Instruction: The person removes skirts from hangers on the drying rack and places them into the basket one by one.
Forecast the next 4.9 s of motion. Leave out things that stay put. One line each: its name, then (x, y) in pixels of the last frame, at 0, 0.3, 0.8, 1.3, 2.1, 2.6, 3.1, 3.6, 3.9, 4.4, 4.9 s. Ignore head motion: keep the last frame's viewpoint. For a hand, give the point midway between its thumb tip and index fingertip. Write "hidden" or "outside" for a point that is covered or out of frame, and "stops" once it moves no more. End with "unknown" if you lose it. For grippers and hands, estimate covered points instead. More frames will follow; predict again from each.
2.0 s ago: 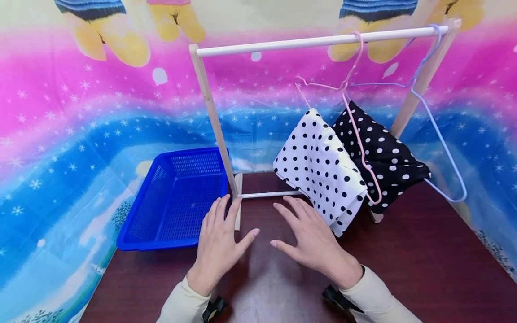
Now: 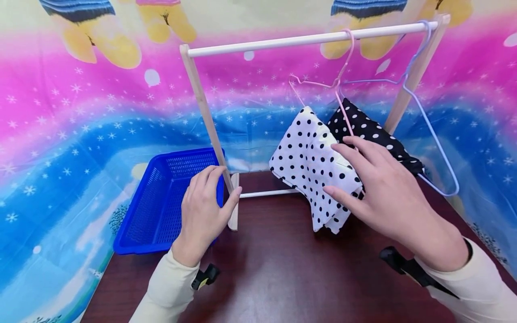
pink wire hanger: (340, 107) (340, 107) (340, 107) (340, 107) (340, 107) (340, 107) (339, 108) (338, 107) (331, 107) (324, 107) (317, 108)
left hand: (236, 178) (233, 167) (221, 155) (228, 146) (258, 130) (270, 130) (277, 132) (277, 135) (278, 135) (278, 131) (270, 132)
right hand: (332, 169) (338, 158) (348, 147) (352, 137) (349, 123) (346, 116) (343, 112) (342, 115) (335, 117) (329, 120) (320, 116)

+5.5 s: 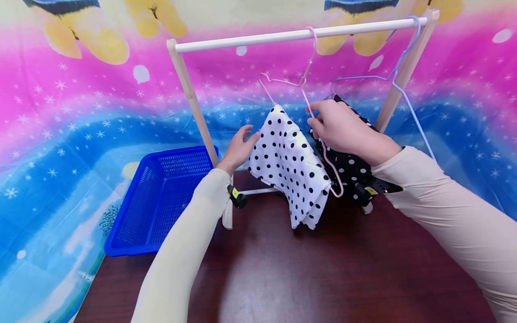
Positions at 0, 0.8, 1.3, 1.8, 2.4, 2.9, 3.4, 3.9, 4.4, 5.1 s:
white skirt with black polka dots: (290, 165) (289, 167) (289, 167) (288, 171) (290, 176) (291, 178) (287, 180) (284, 182) (276, 180) (271, 181)
pink wire hanger: (307, 105) (306, 105) (306, 106) (306, 106) (307, 107) (307, 107) (306, 107) (305, 108) (300, 107) (286, 109)
left hand: (259, 128) (264, 131) (265, 135) (266, 141) (269, 141) (271, 137) (268, 132) (265, 132) (258, 129) (251, 131)
right hand: (309, 114) (308, 117) (310, 120) (309, 122) (310, 122) (310, 119) (310, 123) (313, 123) (308, 130) (310, 142)

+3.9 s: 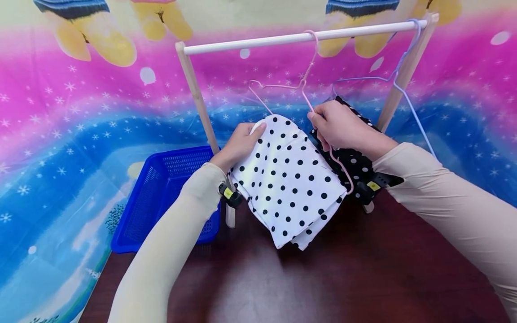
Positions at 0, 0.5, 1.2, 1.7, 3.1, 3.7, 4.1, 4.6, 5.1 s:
white skirt with black polka dots: (288, 179) (280, 177) (275, 178) (277, 181) (265, 178) (260, 177) (256, 176) (250, 176) (236, 177)
pink wire hanger: (308, 108) (302, 107) (289, 109) (290, 110) (290, 107) (290, 105) (290, 105) (293, 105) (305, 105)
left hand: (268, 132) (261, 129) (255, 131) (255, 131) (240, 148) (234, 162) (229, 167) (219, 175) (203, 177)
right hand: (316, 122) (310, 129) (312, 141) (319, 137) (326, 134) (327, 131) (328, 132) (331, 131) (333, 131)

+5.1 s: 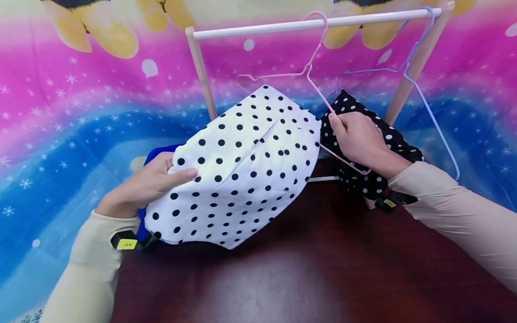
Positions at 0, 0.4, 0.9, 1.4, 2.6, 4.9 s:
white skirt with black polka dots: (241, 172) (239, 177) (237, 185) (218, 211) (177, 188) (166, 173)
left hand: (206, 173) (207, 165) (209, 164) (203, 160) (130, 122) (143, 136)

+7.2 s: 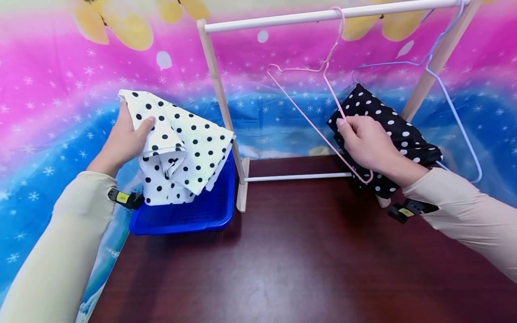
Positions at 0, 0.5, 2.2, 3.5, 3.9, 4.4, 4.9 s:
white skirt with black polka dots: (179, 151) (159, 159) (196, 193) stops
pink wire hanger: (326, 97) (329, 96) (327, 97) (321, 97) (305, 98) (290, 99) (280, 100)
left hand: (139, 102) (133, 118) (178, 191) (207, 181) (215, 177) (222, 175) (228, 174)
right hand: (347, 130) (349, 130) (348, 131) (331, 135) (314, 137) (293, 138) (281, 140)

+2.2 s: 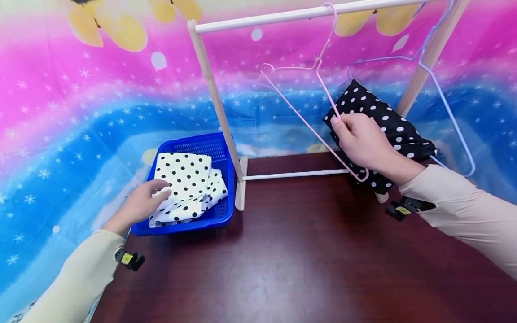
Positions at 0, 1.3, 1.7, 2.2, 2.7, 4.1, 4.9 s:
pink wire hanger: (320, 94) (315, 95) (299, 96) (283, 97) (273, 98) (253, 102) (254, 102)
left hand: (175, 191) (204, 180) (212, 176) (219, 174) (224, 173) (227, 168) (228, 168)
right hand: (342, 128) (325, 132) (308, 134) (288, 136) (276, 139) (251, 146) (251, 148)

